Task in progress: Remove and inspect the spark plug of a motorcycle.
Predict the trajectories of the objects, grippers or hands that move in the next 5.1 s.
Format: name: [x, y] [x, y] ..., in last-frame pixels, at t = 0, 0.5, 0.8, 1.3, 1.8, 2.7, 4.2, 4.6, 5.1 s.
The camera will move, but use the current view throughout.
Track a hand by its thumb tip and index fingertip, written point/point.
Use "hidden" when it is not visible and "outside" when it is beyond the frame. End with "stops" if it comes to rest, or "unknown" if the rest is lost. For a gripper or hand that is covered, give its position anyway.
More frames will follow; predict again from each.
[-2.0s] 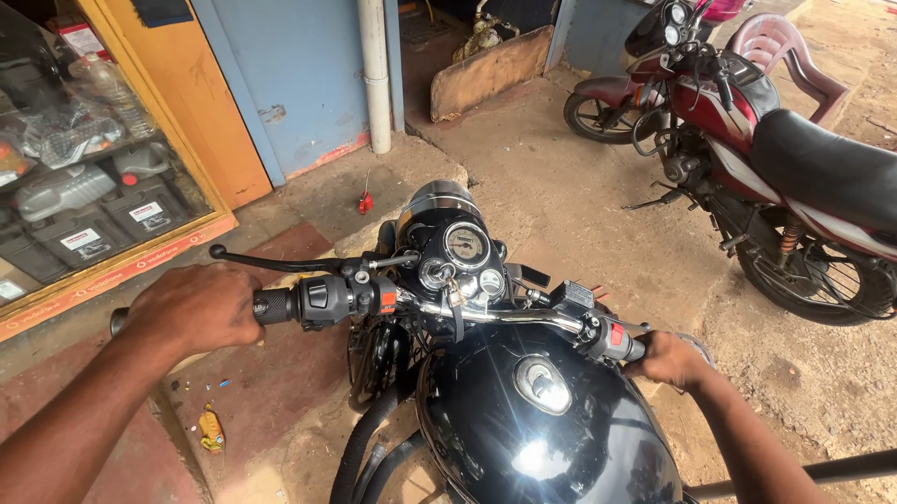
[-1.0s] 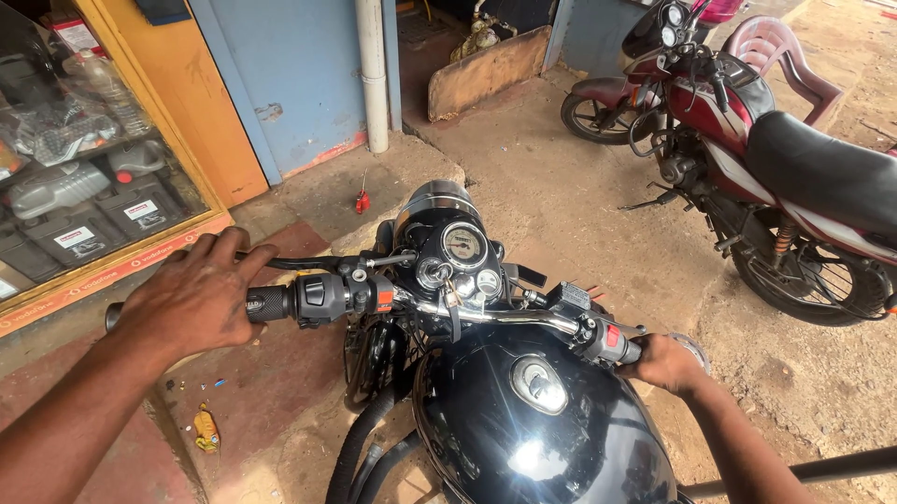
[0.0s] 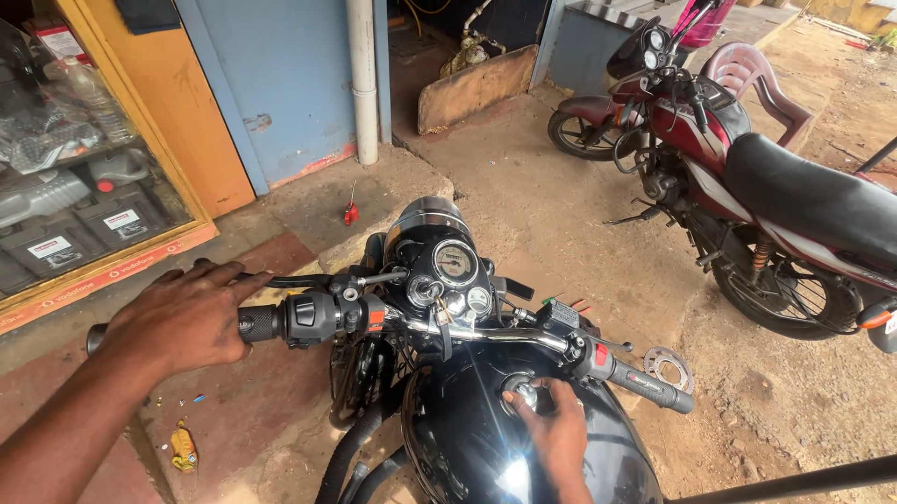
left hand: [227, 346]/[266, 271] [225, 351]/[264, 273] [252, 362]/[253, 278] [238, 350]/[246, 288] [254, 360]/[261, 277] [255, 355]/[261, 278] [256, 358]/[262, 278] [254, 353]/[255, 282] [237, 336]/[244, 304]
right hand: [508, 399]/[538, 387] [619, 341]/[620, 349] [603, 344]/[611, 370] [600, 339]/[603, 363] [598, 338]/[599, 361] [594, 334]/[599, 357] [595, 339]/[602, 358] [583, 362]/[602, 349] [569, 387]/[598, 350]

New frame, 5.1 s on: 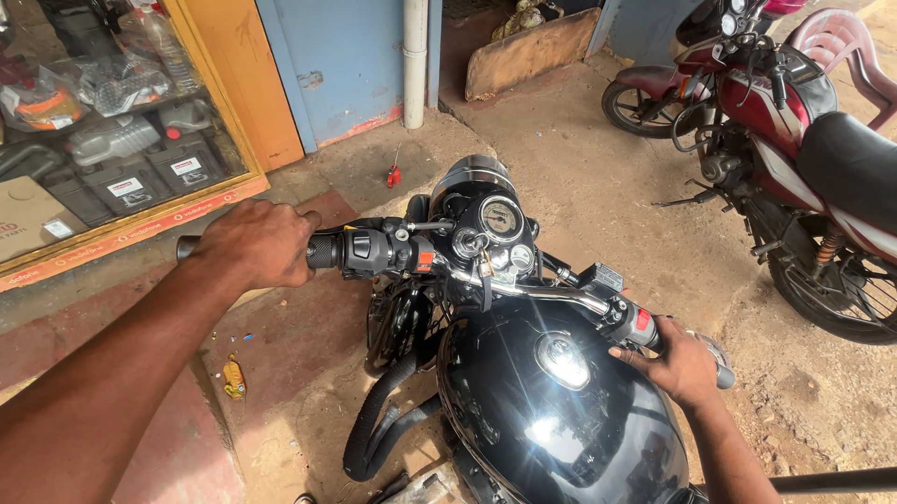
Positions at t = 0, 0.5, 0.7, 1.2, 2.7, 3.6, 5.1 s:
left hand: [294, 272]/[301, 242] [290, 270]/[300, 244] [290, 271]/[299, 242] [291, 271]/[301, 243] [360, 291]/[320, 239] [361, 290]/[328, 237] [363, 286]/[333, 245]

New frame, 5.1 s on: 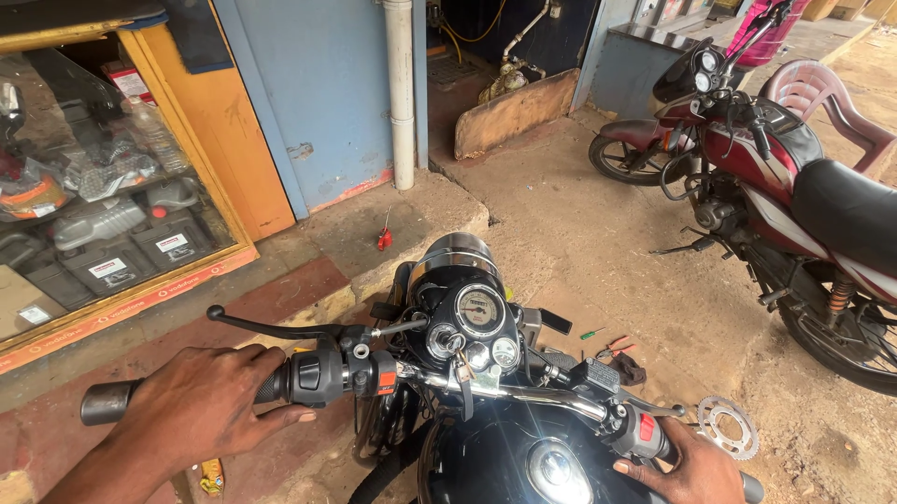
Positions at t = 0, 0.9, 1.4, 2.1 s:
left hand: [303, 419]/[275, 363] [294, 427]/[261, 370] [294, 429]/[261, 377] [294, 432]/[253, 382]

